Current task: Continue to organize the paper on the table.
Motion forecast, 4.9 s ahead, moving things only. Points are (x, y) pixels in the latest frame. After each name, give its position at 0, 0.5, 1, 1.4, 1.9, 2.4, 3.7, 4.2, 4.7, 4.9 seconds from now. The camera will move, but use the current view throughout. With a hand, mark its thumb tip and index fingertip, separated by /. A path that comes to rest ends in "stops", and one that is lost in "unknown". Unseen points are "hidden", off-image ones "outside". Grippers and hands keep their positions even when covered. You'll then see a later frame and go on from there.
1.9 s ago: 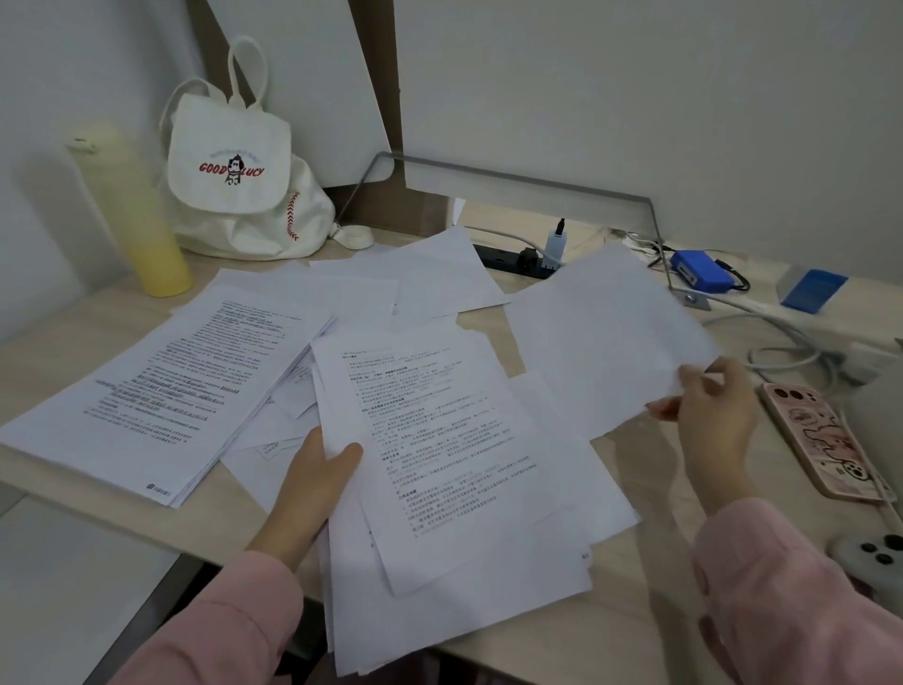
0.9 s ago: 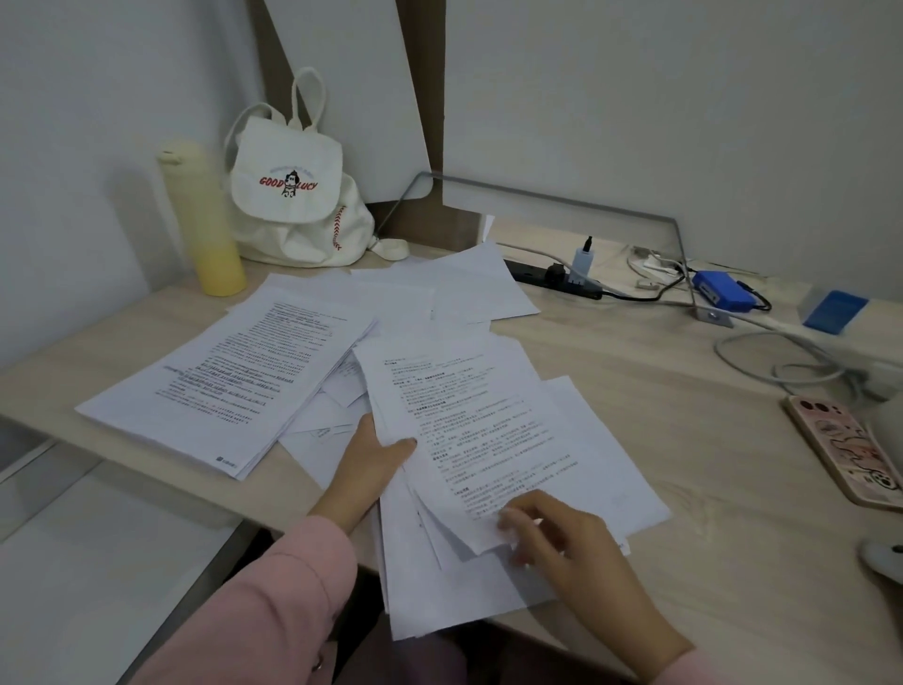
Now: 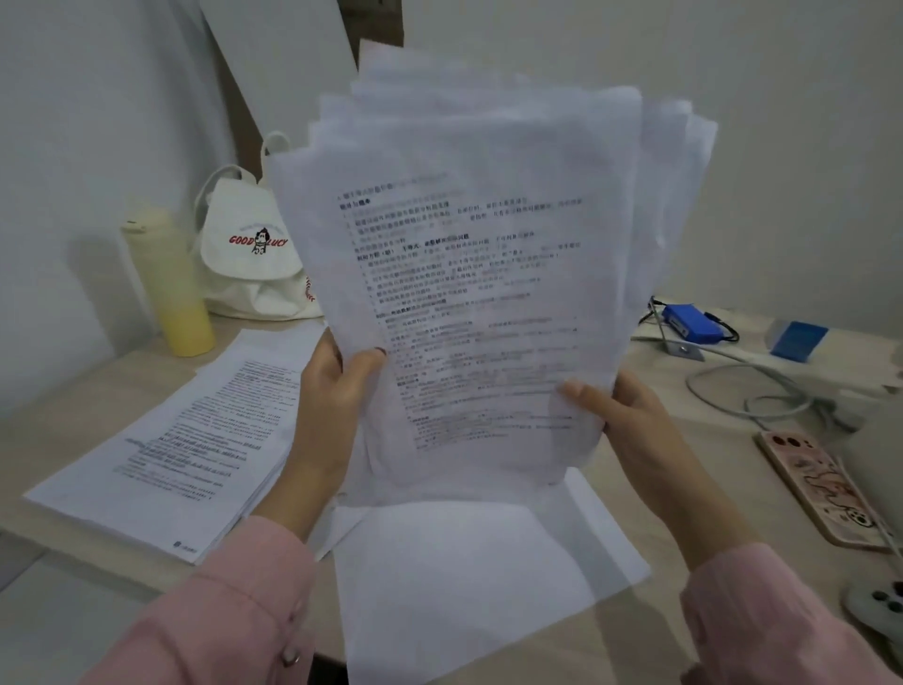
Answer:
thick stack of printed papers: (480, 290) (482, 340) (482, 405) (403, 432) (384, 471) (376, 523) (319, 460) (401, 434) (228, 426) (208, 429)
printed paper sheet: (480, 572) (480, 572) (480, 572) (501, 581) (631, 493) (491, 495) (623, 468) hidden hidden hidden
left hand: (384, 347)/(388, 320) (387, 369)/(389, 343) (415, 440)/(413, 425) (338, 434)/(341, 419) (316, 476)/(320, 457) (323, 496)/(343, 505) (233, 457)/(250, 450) (314, 415)/(334, 408) (179, 384)/(176, 331) (162, 386)/(169, 350)
right hand: (564, 385)/(554, 353) (572, 379)/(559, 350) (533, 442)/(524, 418) (594, 542)/(639, 517) (748, 427)/(755, 410) (505, 621)/(450, 605) (676, 486)/(667, 455) (498, 399)/(471, 390) (306, 418)/(314, 389) (274, 449)/(277, 424)

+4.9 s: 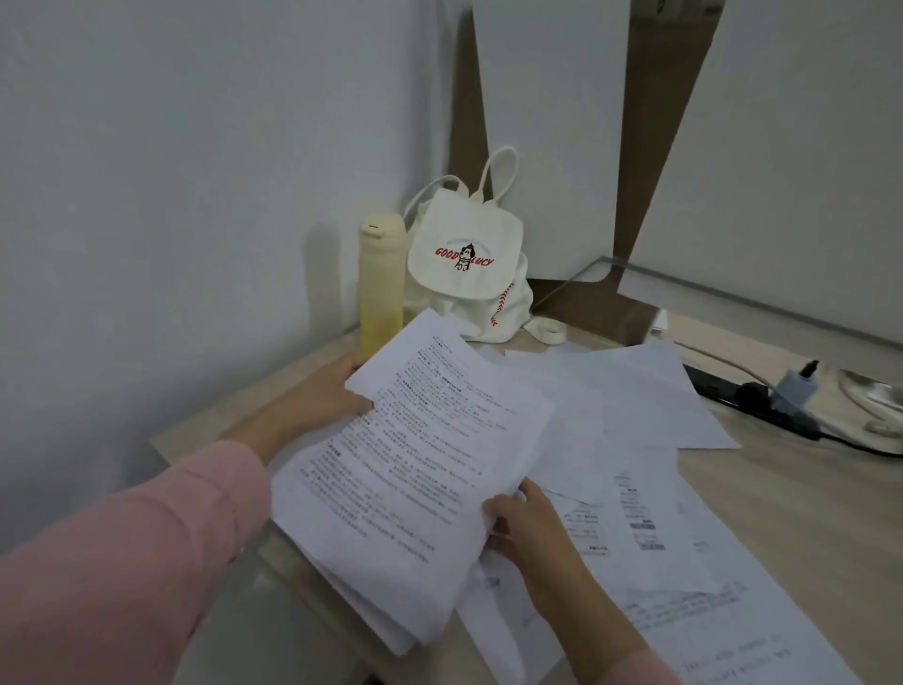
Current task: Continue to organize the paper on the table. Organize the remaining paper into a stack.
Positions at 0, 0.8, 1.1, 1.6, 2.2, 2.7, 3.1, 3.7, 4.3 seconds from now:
thick stack of printed papers: (412, 463) (400, 494) (401, 519) (627, 434) outside (894, 615) outside outside outside
left hand: (378, 405)/(383, 364) (369, 424)/(365, 420) (376, 443)/(362, 451) (561, 350)/(569, 326) outside outside/(851, 614) outside/(889, 657) outside (572, 519)/(565, 476)
right hand: (481, 510)/(478, 475) (479, 498)/(484, 494) (463, 515)/(467, 483) (829, 464)/(828, 432) outside outside outside outside (725, 596)/(695, 556)

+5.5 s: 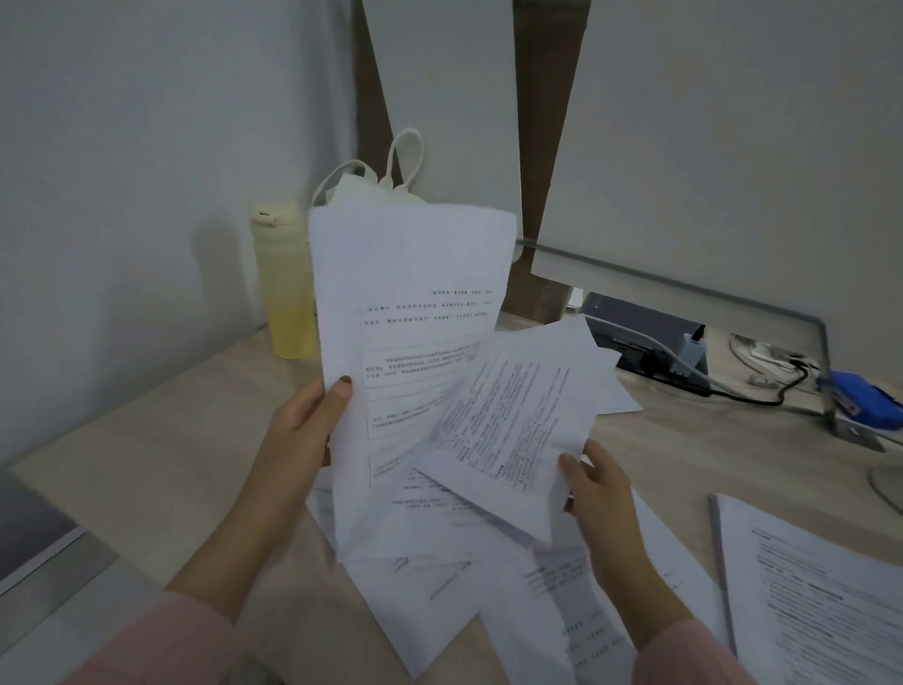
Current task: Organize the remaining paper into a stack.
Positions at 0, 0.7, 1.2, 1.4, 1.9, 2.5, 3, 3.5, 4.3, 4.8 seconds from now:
printed sheet with text boxes: (402, 353) (431, 467) (490, 512) (479, 519) (463, 535) (486, 510) (340, 505) (354, 513) (360, 519) (298, 662)
printed paper sheet: (515, 424) (626, 466) (647, 503) (646, 512) (644, 501) hidden hidden hidden hidden hidden
printed paper sheet: hidden hidden hidden hidden hidden hidden (449, 451) (457, 456) (554, 338) (414, 514)
left hand: (345, 377)/(372, 370) (421, 544)/(437, 531) (520, 494)/(511, 440) (519, 499)/(506, 430) (485, 435)/(475, 435) (386, 472)/(396, 457) (255, 487)/(280, 452) (265, 477)/(254, 454) (263, 483)/(276, 459) (279, 481)/(290, 472)
right hand: (563, 454)/(548, 459) (649, 571)/(641, 533) (625, 604)/(612, 567) (630, 609)/(613, 570) (651, 556)/(633, 535) (538, 594)/(513, 554) (549, 526)/(542, 484) (523, 495)/(527, 502) (646, 441)/(647, 423) (555, 489)/(548, 498)

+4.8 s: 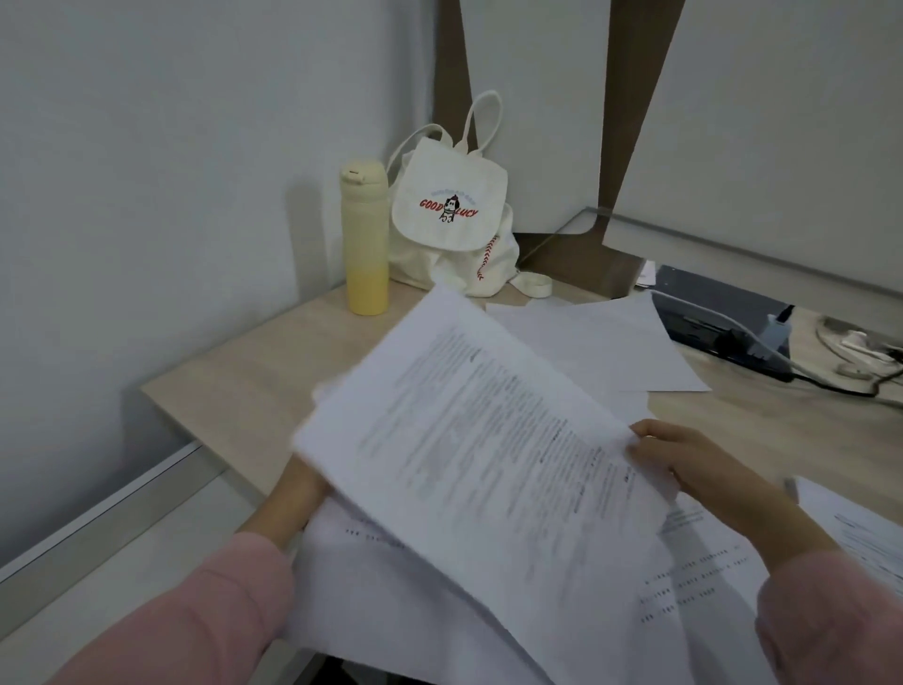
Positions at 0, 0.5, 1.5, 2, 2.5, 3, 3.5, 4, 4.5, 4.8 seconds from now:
printed sheet with text boxes: (374, 579) (382, 485) hidden hidden hidden hidden hidden hidden hidden hidden
printed paper sheet: (487, 459) (541, 546) (442, 525) (446, 505) (445, 495) (447, 480) (508, 649) (502, 672) (486, 677) (486, 683)
bunch of printed sheets: hidden hidden hidden (575, 399) (559, 420) (663, 338) (546, 480) (546, 491) stops
left hand: (363, 418)/(372, 411) (389, 412)/(392, 439) (410, 438)/(405, 437) (370, 426)/(379, 415) (370, 422)/(365, 383) (358, 422)/(347, 369) (436, 453)/(446, 464) (432, 469)/(439, 454) (441, 482)/(435, 445) (458, 498)/(441, 446)
right hand: (625, 452)/(617, 460) (535, 379)/(537, 385) (455, 388)/(449, 384) (597, 411)/(614, 393) (566, 426)/(568, 433) (749, 385)/(733, 395) (553, 570)/(549, 589) (549, 643)/(526, 579) (509, 623)/(520, 571) (497, 632)/(517, 573)

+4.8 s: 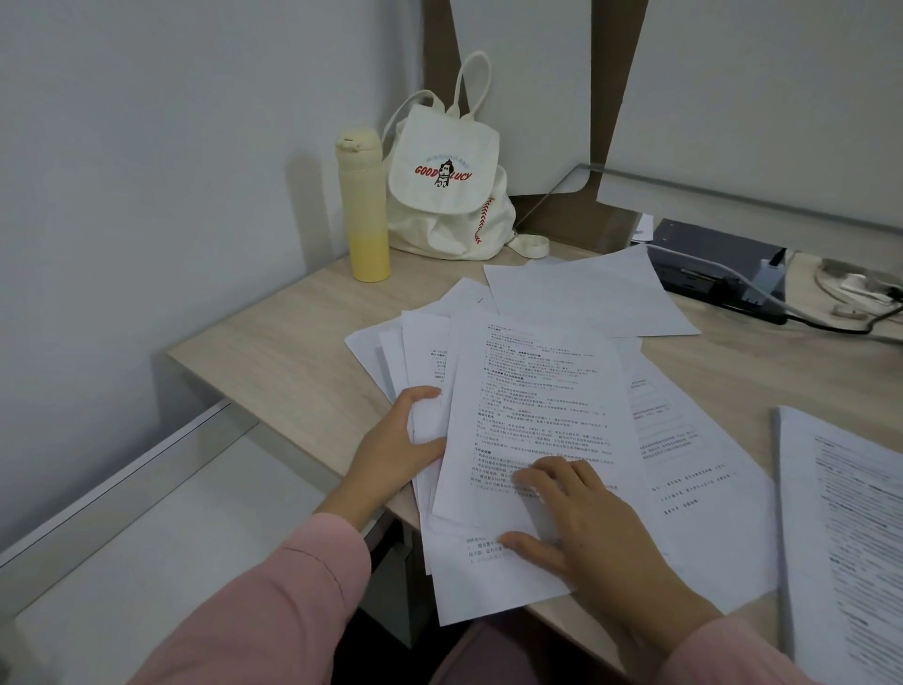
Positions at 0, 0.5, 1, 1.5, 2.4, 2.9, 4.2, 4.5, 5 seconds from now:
printed paper sheet: (487, 579) (508, 576) (479, 580) (506, 586) hidden hidden hidden hidden hidden
bunch of printed sheets: (536, 421) (529, 422) (530, 425) (532, 435) (613, 297) (617, 318) outside outside (871, 571)
left hand: (458, 431)/(441, 387) (458, 428)/(441, 389) (427, 414)/(429, 380) (437, 414)/(390, 352) (491, 339)/(504, 292) (516, 354)/(519, 308) (826, 505)/(820, 465) (851, 548)/(861, 525) (844, 537)/(804, 490)
right hand: (494, 534)/(513, 491) (572, 442)/(561, 427) (512, 482)/(501, 449) (602, 455)/(611, 422) (704, 364)/(701, 318) (718, 377)/(706, 342) outside outside outside

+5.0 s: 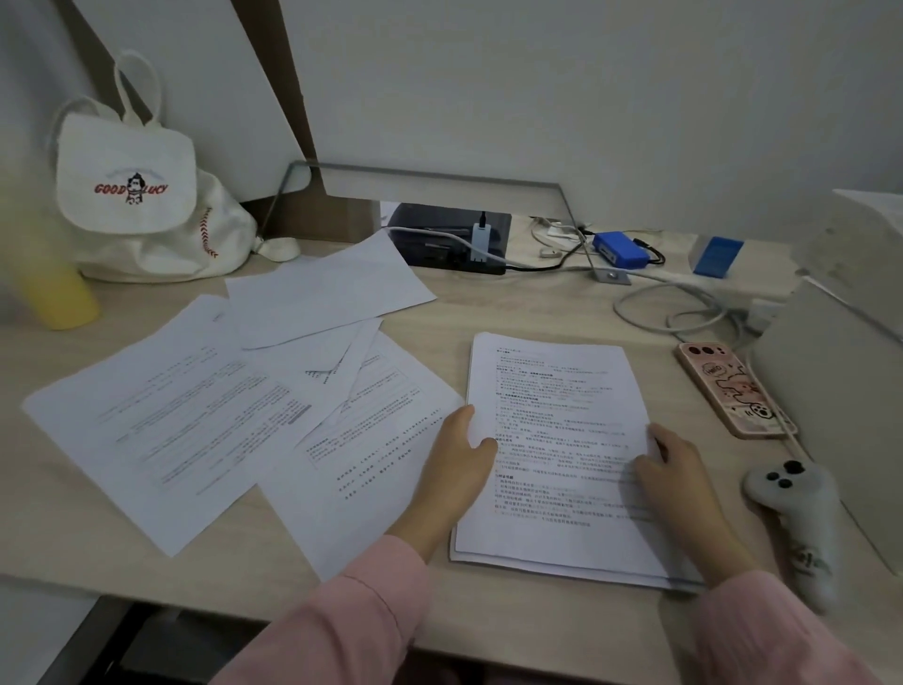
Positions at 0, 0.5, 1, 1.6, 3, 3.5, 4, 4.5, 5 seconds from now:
bunch of printed sheets: (562, 449) (516, 374) (516, 374) (516, 374) (516, 374) (516, 374) (516, 374) (516, 374) hidden
printed sheet with text boxes: (176, 417) (176, 417) (174, 444) (195, 473) (207, 475) (153, 443) hidden hidden hidden
printed sheet with a table: (325, 367) (325, 367) (325, 367) (325, 367) (373, 239) (346, 458) (266, 508) (173, 478) (158, 478)
left hand: (502, 435)/(489, 406) (308, 430)/(310, 396) (138, 492)/(159, 482) (182, 447)/(166, 394) (84, 469)/(100, 455) (82, 462)/(113, 450) (121, 471)/(132, 447) outside outside
right hand: (642, 464)/(635, 455) (416, 406)/(398, 381) (333, 372)/(331, 372) (300, 359)/(301, 367) (465, 178)/(438, 161) (383, 320)/(364, 333) (253, 336)/(240, 336) (234, 369)/(258, 329) (232, 365)/(248, 328)

